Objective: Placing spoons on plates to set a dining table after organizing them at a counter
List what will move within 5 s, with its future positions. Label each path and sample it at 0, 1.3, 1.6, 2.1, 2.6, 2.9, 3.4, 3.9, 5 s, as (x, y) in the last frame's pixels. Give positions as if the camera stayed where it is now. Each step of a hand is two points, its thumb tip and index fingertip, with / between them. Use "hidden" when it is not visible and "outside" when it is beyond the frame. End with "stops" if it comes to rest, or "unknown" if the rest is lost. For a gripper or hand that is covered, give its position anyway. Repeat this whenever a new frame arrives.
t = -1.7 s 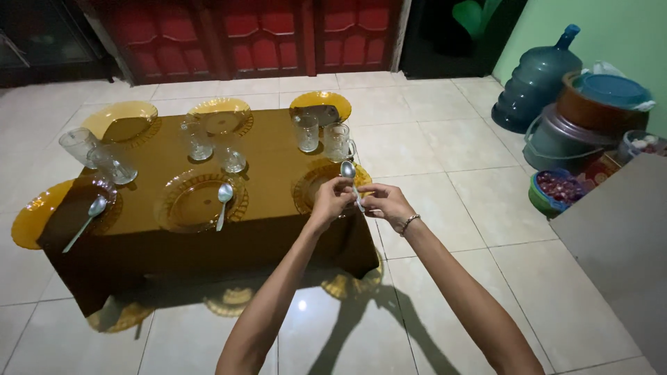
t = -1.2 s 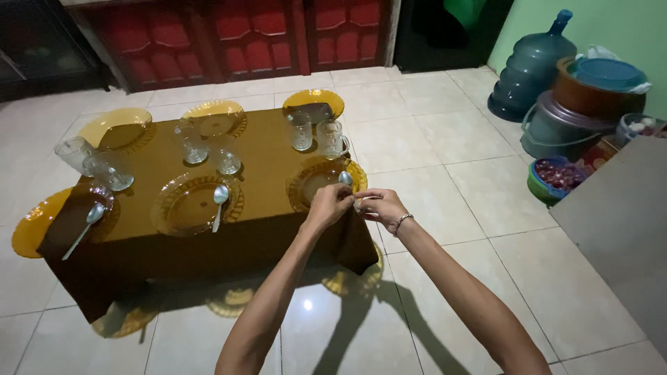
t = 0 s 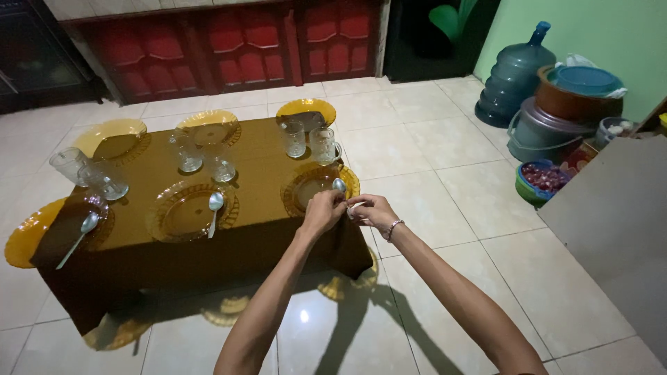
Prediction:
left hand: (346, 205)/(346, 201) (281, 196)/(279, 189) (283, 198)/(282, 190) (283, 197)/(282, 190) (300, 191)/(300, 182) (337, 202)/(338, 197) (349, 208)/(347, 204) (348, 206)/(348, 203) (342, 202)/(341, 197)
right hand: (350, 212)/(348, 202) (364, 194)/(366, 185) (362, 196)/(364, 185) (361, 196)/(363, 186) (357, 196)/(357, 186) (353, 198)/(352, 194) (349, 211)/(347, 203) stops

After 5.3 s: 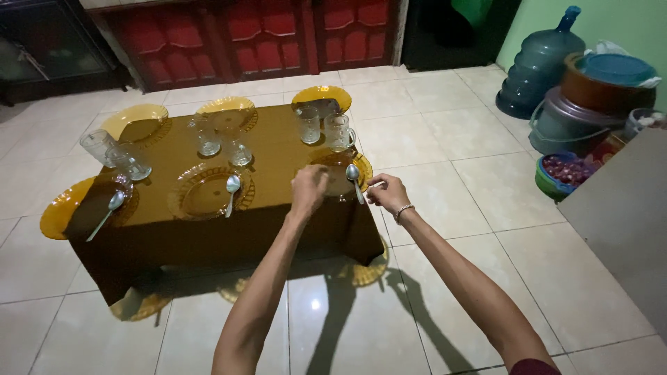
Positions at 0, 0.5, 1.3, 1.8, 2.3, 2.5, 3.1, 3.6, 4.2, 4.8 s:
left hand: (327, 175)/(329, 169) (297, 182)/(294, 174) (300, 185)/(296, 175) (296, 180)/(294, 172) (298, 176)/(296, 166) (305, 169)/(297, 159) (272, 128)/(266, 116) outside outside outside
right hand: (368, 194)/(367, 185) (373, 186)/(377, 175) (371, 186)/(374, 175) (372, 185)/(374, 175) (377, 178)/(377, 171) (377, 169)/(378, 164) (381, 123)/(379, 113) outside outside outside

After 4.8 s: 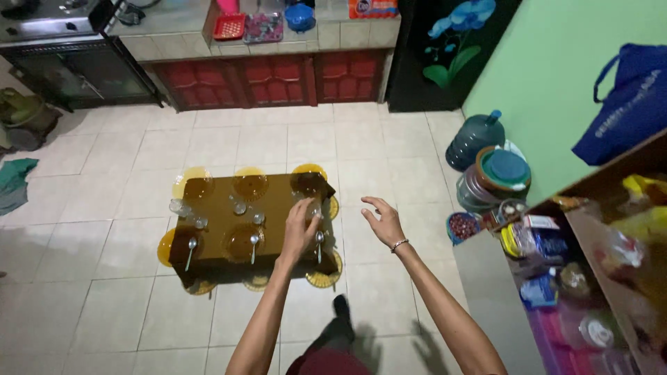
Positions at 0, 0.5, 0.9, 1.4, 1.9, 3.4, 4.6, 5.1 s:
left hand: (318, 217)/(314, 199) (337, 142)/(333, 130) (341, 94)/(338, 83) (343, 43)/(340, 35) (334, 19)/(329, 13) outside (299, 40)/(299, 43) (297, 26)/(296, 29)
right hand: (363, 209)/(360, 200) (372, 138)/(369, 132) (375, 96)/(371, 90) (375, 47)/(370, 43) (361, 24)/(356, 20) outside (304, 40)/(301, 40) (303, 35)/(301, 34)

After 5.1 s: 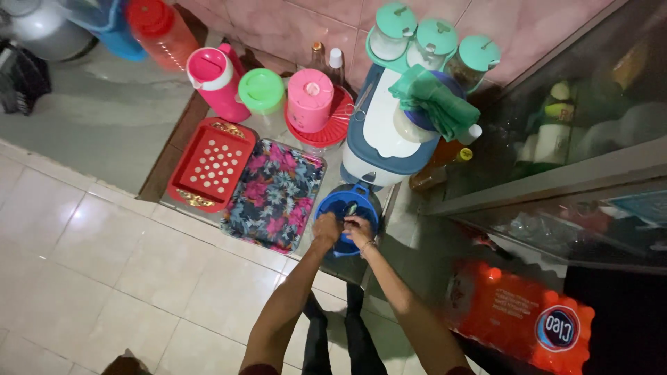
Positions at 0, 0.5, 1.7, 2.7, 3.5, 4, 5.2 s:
metal spoon: (349, 214) (330, 216) (341, 158) (338, 173) (343, 156) (332, 122) (327, 178)
green cloth: (435, 102) (435, 102) (418, 89) (347, 128) (350, 112) (333, 147) (323, 134)
left hand: (335, 223)/(334, 222) (332, 225)/(333, 210) (343, 176)/(342, 154) (342, 171)/(342, 154) (346, 171)/(347, 151) (329, 170)/(337, 143) (330, 170)/(326, 146)
right hand: (345, 224)/(342, 217) (334, 220)/(333, 213) (426, 113)/(427, 91) (366, 138)/(350, 117) (369, 123)/(352, 105) (353, 159)/(331, 145) (344, 140)/(319, 128)

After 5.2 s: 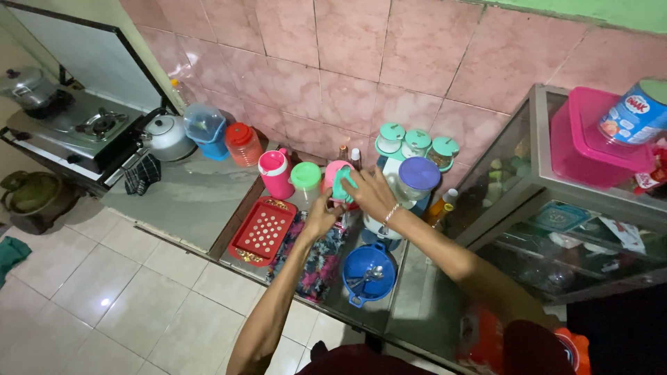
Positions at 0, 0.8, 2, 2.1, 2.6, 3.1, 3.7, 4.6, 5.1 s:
metal spoon: (345, 211) (335, 178) (325, 185) (325, 183) (330, 184) (335, 187) (346, 210) (349, 211) (350, 215)
green cloth: (343, 184) (336, 196) (344, 206) (342, 205) (339, 215) (342, 212) (354, 171) (352, 183) (354, 191)
left hand: (347, 206)/(344, 194) (334, 199)/(338, 181) (331, 194)/(327, 184) (331, 193)/(327, 183) (334, 195)/(330, 183) (330, 206)/(336, 190) (350, 220)/(350, 204) (349, 214)/(350, 200) (350, 219)/(352, 207)
right hand: (354, 187)/(341, 181) (347, 204)/(334, 196) (358, 213)/(344, 202) (356, 208)/(339, 197) (350, 215)/(335, 210) (354, 215)/(338, 207) (370, 173)/(349, 155) (362, 193)/(350, 182) (366, 202)/(352, 193)

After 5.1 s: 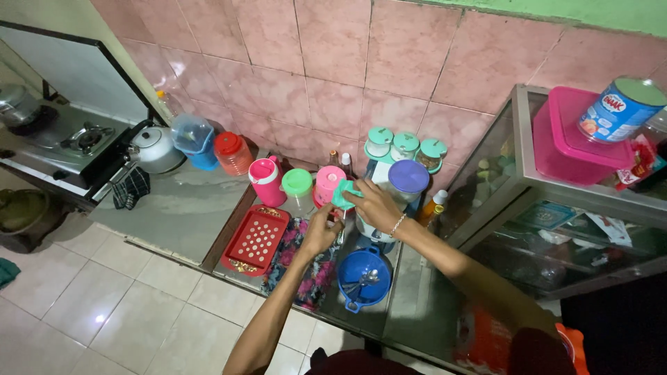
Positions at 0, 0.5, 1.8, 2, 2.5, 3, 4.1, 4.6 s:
right hand: (358, 205)/(343, 197) (358, 196)/(343, 185) (353, 210)/(342, 204) (364, 190)/(352, 183) (357, 197)/(344, 188) (354, 209)/(340, 202) (358, 202)/(346, 193) (359, 200)/(347, 195)

